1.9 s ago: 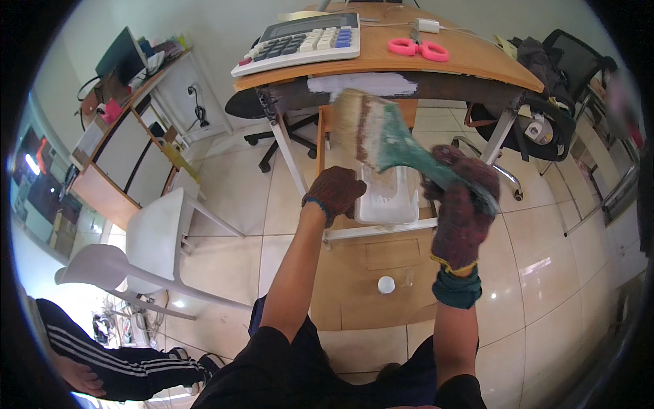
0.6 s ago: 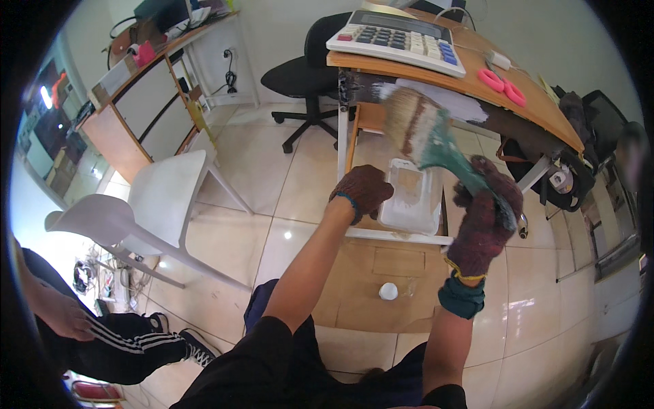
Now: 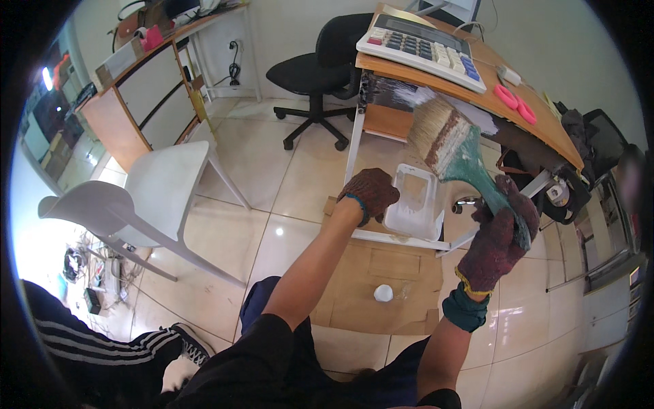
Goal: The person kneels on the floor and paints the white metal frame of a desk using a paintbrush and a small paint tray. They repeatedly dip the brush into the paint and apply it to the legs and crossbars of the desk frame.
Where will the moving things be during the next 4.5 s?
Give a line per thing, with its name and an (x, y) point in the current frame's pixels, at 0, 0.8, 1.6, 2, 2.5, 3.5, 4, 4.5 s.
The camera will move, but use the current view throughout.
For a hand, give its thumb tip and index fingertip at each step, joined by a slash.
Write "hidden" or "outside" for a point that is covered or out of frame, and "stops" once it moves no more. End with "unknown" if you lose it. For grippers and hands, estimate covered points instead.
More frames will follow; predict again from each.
wide paintbrush with green handle: (465, 162) (436, 140) (477, 220) (452, 227) (444, 230) (477, 235) (491, 235) (480, 233)
clear plastic paint tray with white paint: (414, 200) (415, 200) (411, 221) (409, 228) (411, 227) (417, 225) (409, 220) (403, 219)
left hand: (387, 198)/(382, 200) (390, 203)/(383, 201) (394, 208)/(382, 213) (396, 217)/(388, 215) (402, 219)/(389, 222) (385, 222)/(382, 219) (377, 213)/(372, 216) (384, 213)/(371, 213)
right hand: (505, 209)/(515, 190) (484, 189)/(496, 168) (539, 212)/(538, 194) (488, 187)/(476, 168) (465, 186)/(454, 170) (519, 193)/(513, 200) (532, 200)/(525, 199) (525, 198)/(521, 195)

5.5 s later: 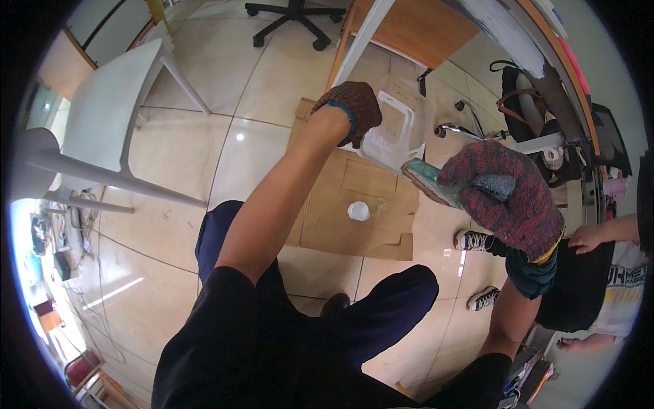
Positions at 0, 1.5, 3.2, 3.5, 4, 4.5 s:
wide paintbrush with green handle: (441, 183) (467, 193) (508, 83) (493, 78) (507, 93) (506, 95)
clear plastic paint tray with white paint: (393, 130) (390, 139) (400, 94) (398, 91) (403, 89) (415, 95)
left hand: (348, 127)/(352, 119) (348, 140)/(349, 134) (376, 78)/(354, 89) (374, 76)/(350, 87) (373, 73)/(353, 85) (388, 78)/(362, 88)
right hand: (460, 199)/(457, 177) (531, 203)/(525, 190) (572, 165)/(580, 145) (558, 147)/(562, 132) (556, 165)/(564, 152) (557, 173)/(564, 159)

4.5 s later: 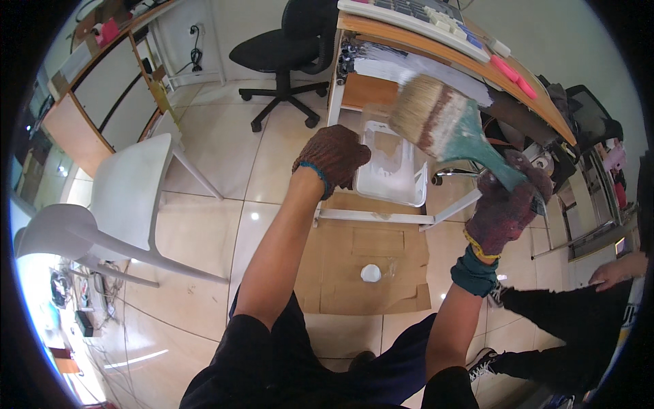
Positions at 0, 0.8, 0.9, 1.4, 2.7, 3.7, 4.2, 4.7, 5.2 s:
wide paintbrush with green handle: (465, 137) (491, 156) (478, 148) (440, 129) (445, 117) (437, 126) (438, 130) (420, 119) (462, 120)
clear plastic paint tray with white paint: (392, 161) (405, 160) (404, 161) (400, 173) (395, 167) (391, 167) (390, 166) (388, 167) (389, 160)
left hand: (366, 152)/(347, 165) (379, 152)/(362, 164) (380, 152)/(362, 164) (369, 152)/(357, 161) (359, 157)/(352, 159) (358, 154)/(345, 163) (358, 156)/(347, 165) (355, 160)/(346, 161) (358, 156)/(345, 159)
right hand: (527, 189)/(535, 172) (543, 209)/(550, 194) (540, 200)/(546, 186) (521, 180)/(530, 160) (526, 162)/(532, 144) (516, 168)/(520, 144) (515, 170)/(506, 151) (507, 164)/(508, 143) (532, 163)/(539, 144)

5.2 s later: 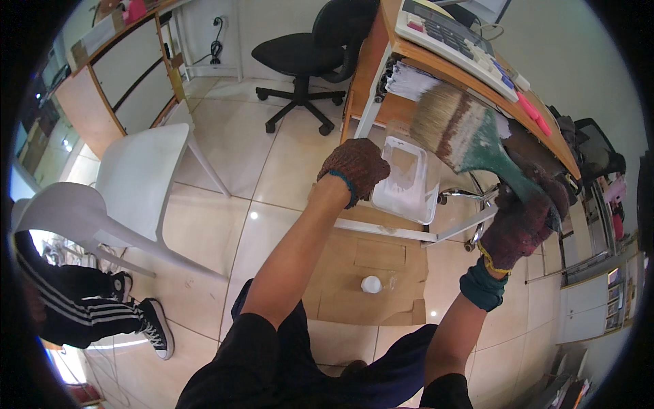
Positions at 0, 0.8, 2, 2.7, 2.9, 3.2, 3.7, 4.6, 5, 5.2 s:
right hand: (541, 194)/(549, 177) (542, 218)/(549, 194) (538, 196)/(546, 182) (546, 210)/(552, 193) (549, 201)/(552, 187) (548, 199)/(553, 184) (548, 195)/(547, 186) (545, 204)/(547, 195) (540, 193)/(541, 186) (541, 197)/(541, 185)

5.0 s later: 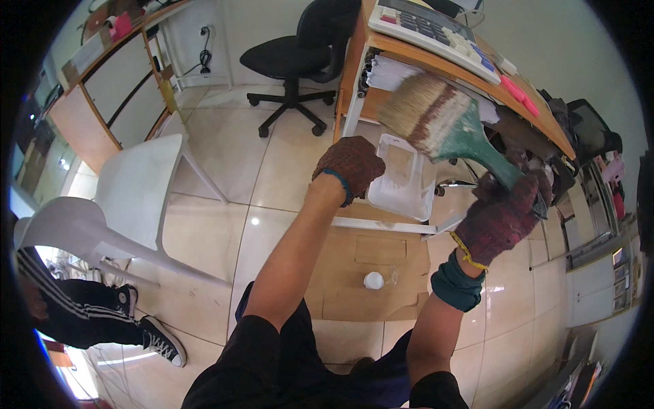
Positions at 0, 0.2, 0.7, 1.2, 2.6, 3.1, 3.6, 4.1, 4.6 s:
wide paintbrush with green handle: (463, 134) (460, 138) (439, 127) (441, 132) (515, 170) (493, 152) (496, 151) (503, 151) (511, 156)
clear plastic paint tray with white paint: (403, 174) (402, 179) (401, 181) (404, 182) (434, 196) (428, 197) (421, 193) (424, 193) (427, 194)
left hand: (374, 167)/(365, 169) (372, 168)/(365, 171) (371, 170)/(362, 174) (377, 173)/(362, 174) (413, 184)/(397, 191) (409, 183)/(391, 189) (401, 180)/(383, 184) (404, 184)/(386, 187) (408, 184)/(389, 188)
right hand: (532, 175)/(534, 168) (533, 178)/(533, 167) (521, 173)/(525, 160) (510, 187)/(519, 172) (555, 215)/(561, 207) (547, 197)/(548, 183) (551, 194)/(549, 182) (558, 193)/(556, 182) (557, 196)/(557, 188)

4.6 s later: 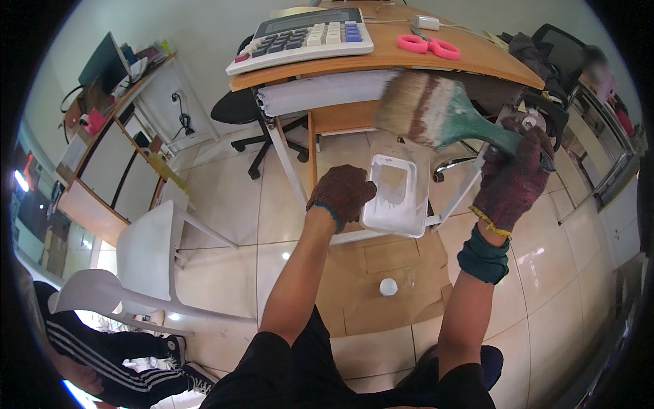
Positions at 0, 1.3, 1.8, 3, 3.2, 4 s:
wide paintbrush with green handle: (460, 119) (504, 159) (453, 220) (448, 234) (460, 232) (465, 235)
clear plastic paint tray with white paint: (395, 190) (394, 190) (391, 231) (392, 248) (397, 248) (396, 242)
left hand: (371, 187)/(356, 196) (370, 194)/(354, 194) (373, 226)/(360, 231) (375, 248)/(365, 247) (373, 251)/(369, 250) (366, 248)/(366, 245)
right hand: (531, 141)/(530, 131) (563, 173)/(562, 151) (481, 168)/(475, 148) (464, 182)/(459, 178) (483, 185)/(479, 177) (495, 188)/(489, 181)

